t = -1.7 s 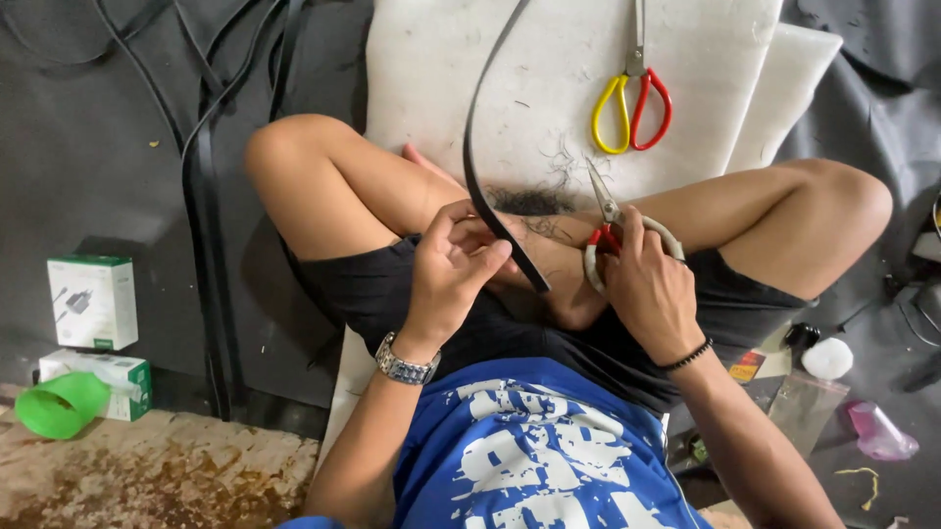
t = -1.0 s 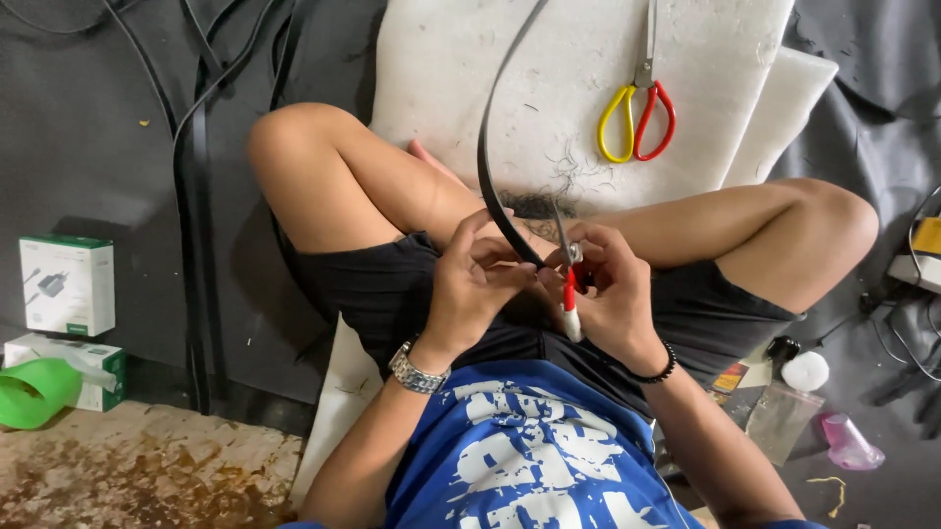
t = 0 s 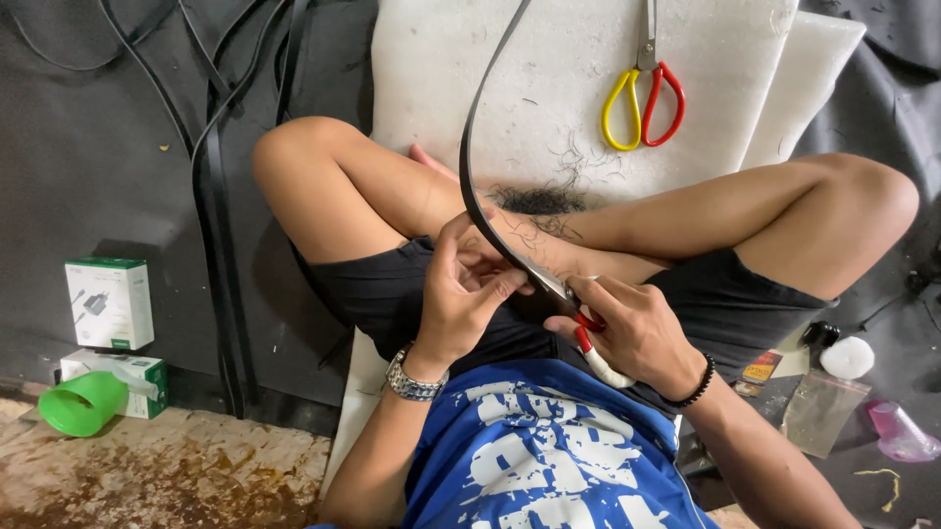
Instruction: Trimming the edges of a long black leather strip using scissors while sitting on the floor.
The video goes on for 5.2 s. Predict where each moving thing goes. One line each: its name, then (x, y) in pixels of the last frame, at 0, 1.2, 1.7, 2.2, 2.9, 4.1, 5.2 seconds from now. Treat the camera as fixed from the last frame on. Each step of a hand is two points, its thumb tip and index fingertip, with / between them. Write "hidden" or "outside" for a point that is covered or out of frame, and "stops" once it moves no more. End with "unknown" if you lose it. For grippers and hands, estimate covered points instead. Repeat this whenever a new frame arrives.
long black leather strip: (465, 162) (491, 162) (458, 167) (475, 179) (490, 189) (489, 201) (496, 219)
scissors with red and white handles: (576, 313) (581, 310) (583, 327) (578, 325) (576, 322) (596, 330) (572, 318)
left hand: (519, 273)/(487, 207) (517, 262)/(505, 213) (501, 252)/(480, 206) (522, 271)/(499, 229) (531, 283)/(510, 243) (498, 247)/(495, 219) (527, 275)/(513, 260)
right hand: (551, 323)/(563, 290) (552, 315)/(566, 312) (566, 332)/(568, 315) (570, 326)/(572, 312) (569, 320)/(577, 314) (558, 327)/(568, 342) (557, 322)/(577, 318)

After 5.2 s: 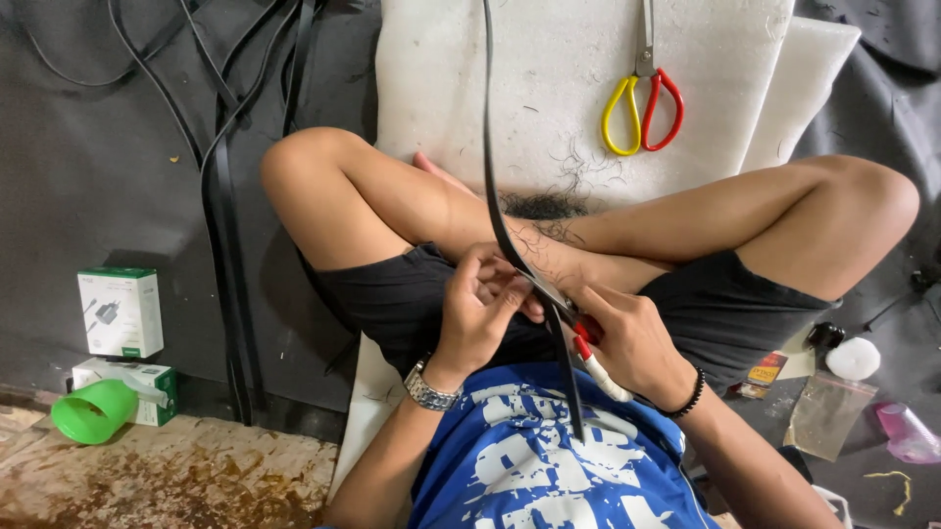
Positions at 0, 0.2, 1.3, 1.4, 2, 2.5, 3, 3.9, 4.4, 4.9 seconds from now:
long black leather strip: (497, 223) (503, 228) (488, 238) (492, 238) (506, 245) (499, 243) (504, 240) (505, 245) (506, 248) (508, 241)
scissors with red and white handles: (575, 320) (575, 320) (590, 330) (585, 327) (580, 318) (592, 302) (601, 315) (582, 323) stops
left hand: (528, 277)/(514, 263) (536, 283)/(523, 270) (491, 247)/(491, 237) (503, 251)/(501, 243) (518, 263)/(517, 256) (502, 253)/(499, 241) (504, 251)/(506, 245) (529, 271)/(507, 244) (537, 282)/(518, 255) (546, 291)/(526, 264)
right hand: (560, 325)/(580, 320) (560, 329)/(582, 322) (568, 332)/(586, 319) (556, 333)/(581, 321) (563, 321)/(587, 317) (564, 303)/(579, 299) (578, 322)/(584, 317) (567, 326)/(579, 312) (568, 318)/(587, 314) (568, 315)/(587, 315)

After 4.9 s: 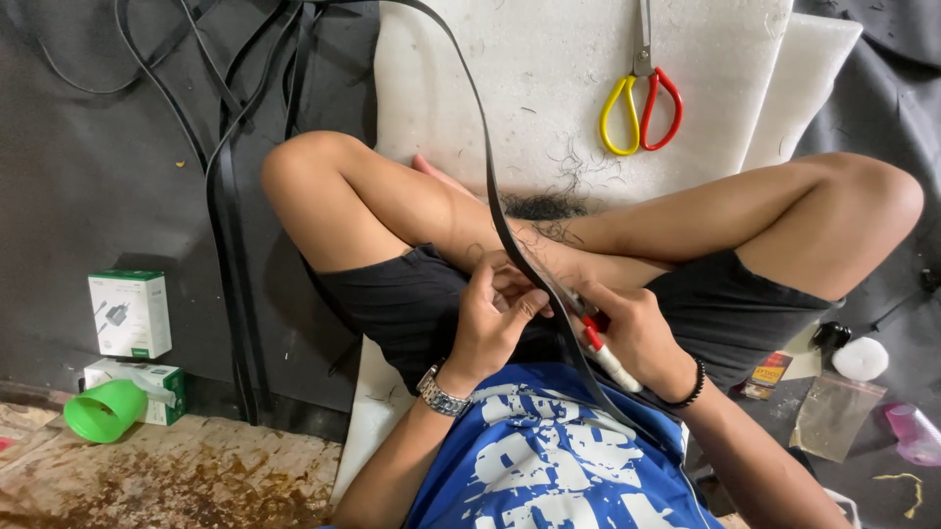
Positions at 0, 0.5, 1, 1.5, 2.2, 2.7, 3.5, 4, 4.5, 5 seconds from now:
long black leather strip: (507, 242) (494, 234) (490, 237) (485, 242) (496, 244) (458, 235) (474, 238) (476, 241) (457, 239) (457, 240)
scissors with red and white handles: (584, 322) (596, 332) (577, 322) (574, 323) (589, 321) (592, 335) (569, 321) (587, 323) (611, 317) (570, 323)
left hand: (546, 292)/(526, 266) (497, 251)/(492, 230) (510, 264)/(500, 246) (514, 275)/(502, 258) (526, 286)/(512, 265) (464, 239)/(455, 219) (511, 274)/(502, 259) (514, 281)/(505, 268) (465, 246)/(456, 230) (495, 262)/(481, 250)
right hand: (569, 316)/(587, 316) (566, 332)/(588, 348) (557, 321)/(570, 307) (556, 321)/(585, 324) (559, 322)/(584, 334) (573, 339)/(592, 337) (552, 324)/(580, 324) (560, 326)/(577, 336) (576, 316)/(585, 327) (552, 323)/(565, 308)

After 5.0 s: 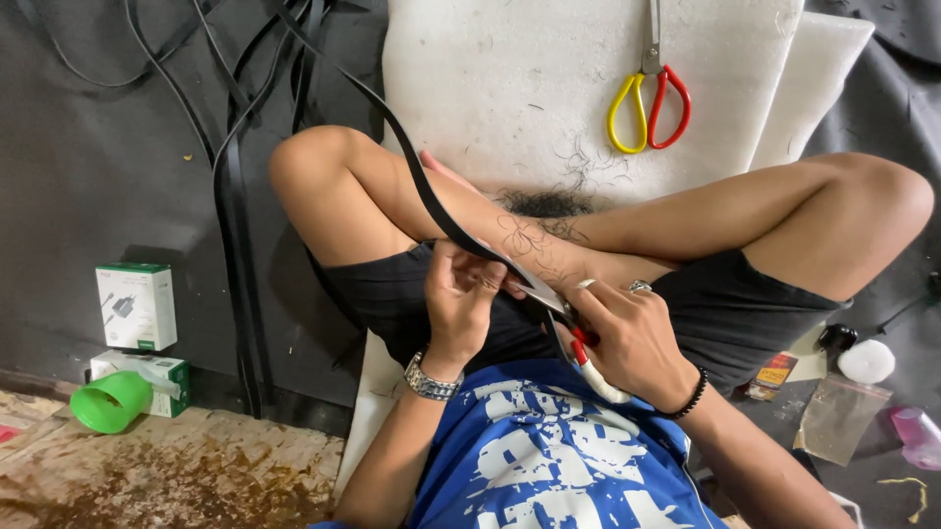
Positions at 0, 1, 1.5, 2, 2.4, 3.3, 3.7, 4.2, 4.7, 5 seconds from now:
long black leather strip: (462, 238) (480, 238) (485, 238) (458, 238) (472, 237) (485, 238) (455, 239) (460, 244) (470, 245) (481, 249)
scissors with red and white handles: (573, 322) (575, 320) (586, 323) (599, 326) (572, 318) (584, 322) (594, 313) (575, 322) stops
left hand: (500, 260)/(486, 248) (524, 283)/(507, 243) (530, 285)/(509, 239) (479, 252)/(465, 218) (510, 270)/(497, 245) (528, 284)/(513, 240) (476, 256)/(460, 218) (497, 268)/(482, 239) (507, 272)/(492, 241) (513, 280)/(499, 242)
right hand: (556, 322)/(569, 306) (562, 321)/(582, 318) (561, 324)/(579, 327) (577, 324)/(590, 314) (557, 315)/(575, 311) (555, 325)/(584, 330) (572, 317)/(586, 307) (560, 323)/(585, 326) (558, 318)/(575, 311) (557, 318)/(571, 307)

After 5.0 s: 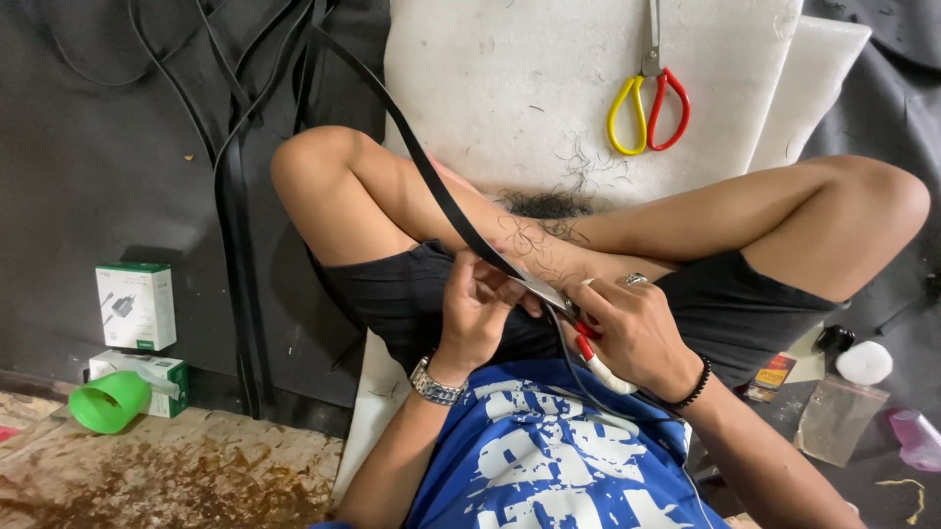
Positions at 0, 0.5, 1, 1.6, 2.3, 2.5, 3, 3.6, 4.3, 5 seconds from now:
long black leather strip: (485, 250) (492, 257) (489, 250) (476, 252) (488, 256) (492, 258) (499, 261) (506, 265) (502, 260) (514, 271)
scissors with red and white handles: (576, 317) (594, 317) (594, 332) (591, 323) (575, 316) stops
left hand: (516, 281)/(502, 243) (524, 287)/(511, 245) (485, 256)/(474, 219) (474, 253)/(454, 224) (502, 269)/(484, 240) (509, 273)/(492, 241) (524, 282)/(510, 247) (499, 264)/(486, 222) (502, 264)/(485, 230) (521, 280)/(506, 237)
right hand: (560, 319)/(574, 309) (568, 319)/(578, 318) (559, 327)/(573, 334) (574, 322)/(585, 307) (564, 318)/(569, 305) (562, 313)/(574, 307) (560, 314)/(575, 304) (551, 323)/(565, 319) (555, 318)/(569, 309) (560, 315)/(577, 315)

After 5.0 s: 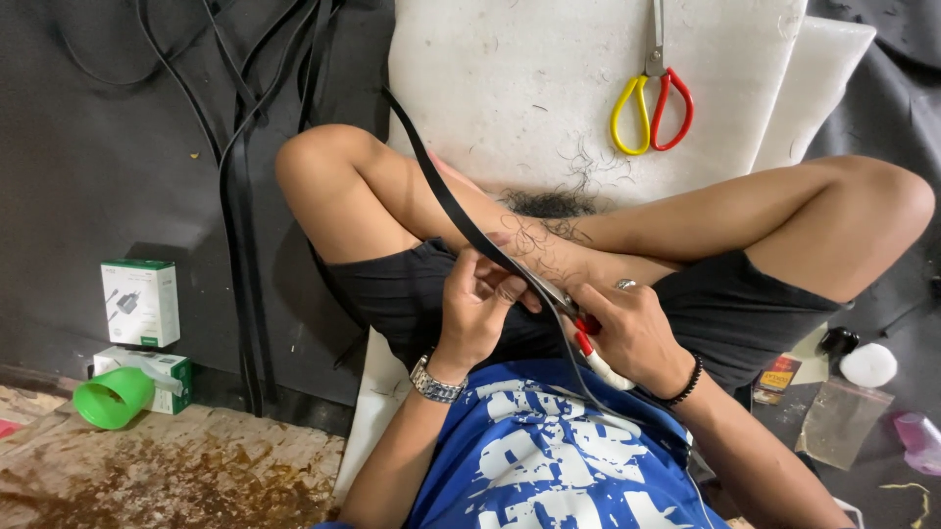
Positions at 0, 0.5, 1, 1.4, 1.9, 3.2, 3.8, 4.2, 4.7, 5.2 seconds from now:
long black leather strip: (515, 269) (515, 271) (503, 264) (514, 266) (522, 272) (523, 275) (530, 275) (534, 278) (537, 283) (508, 265)
scissors with red and white handles: (576, 317) (584, 325) (581, 312) (575, 316) (575, 315) (600, 313) (575, 315) (577, 312) (591, 314) (594, 315)
left hand: (521, 278)/(507, 235) (493, 255)/(485, 221) (487, 252)/(473, 228) (499, 258)/(483, 236) (515, 270)/(499, 241) (480, 242)/(473, 214) (511, 264)/(503, 241) (522, 272)/(516, 257) (522, 275)/(516, 256) (462, 229)/(453, 216)
right hand: (560, 313)/(578, 313) (556, 324)/(566, 320) (559, 316)/(569, 289) (560, 311)/(572, 306) (562, 309)/(572, 299) (578, 317)/(591, 314) (564, 315)/(576, 308) (563, 313)/(580, 307) (562, 314)/(575, 322) (572, 316)/(584, 302)

